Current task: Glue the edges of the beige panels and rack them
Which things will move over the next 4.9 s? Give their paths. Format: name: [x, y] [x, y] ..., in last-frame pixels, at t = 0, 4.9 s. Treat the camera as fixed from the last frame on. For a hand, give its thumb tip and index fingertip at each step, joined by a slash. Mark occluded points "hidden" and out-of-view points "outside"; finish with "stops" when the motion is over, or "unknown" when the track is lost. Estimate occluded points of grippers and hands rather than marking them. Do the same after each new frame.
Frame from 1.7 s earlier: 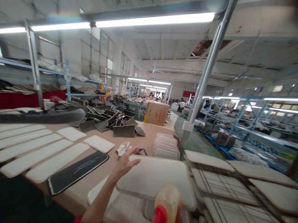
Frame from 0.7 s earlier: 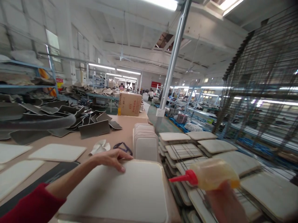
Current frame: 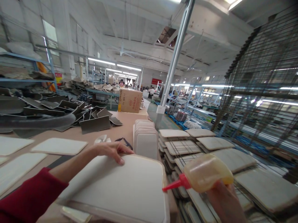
beige rounded rectangular panel: [121, 186] [130, 181]
left hand: [124, 166]/[136, 160] [135, 157]/[136, 158]

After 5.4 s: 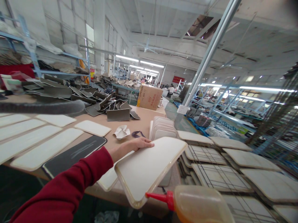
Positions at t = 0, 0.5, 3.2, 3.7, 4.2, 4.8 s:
beige rounded rectangular panel: [149, 166] [150, 167] [159, 164] [154, 156] [153, 158] [147, 165]
glue squeeze bottle with red nozzle: hidden [222, 182] [207, 164] [192, 185] [277, 204] [249, 174]
left hand: [155, 146]/[155, 147] [156, 146]/[155, 143] [162, 152]/[170, 145] [152, 146]/[159, 137] [147, 146]/[157, 141] [142, 152]/[155, 147]

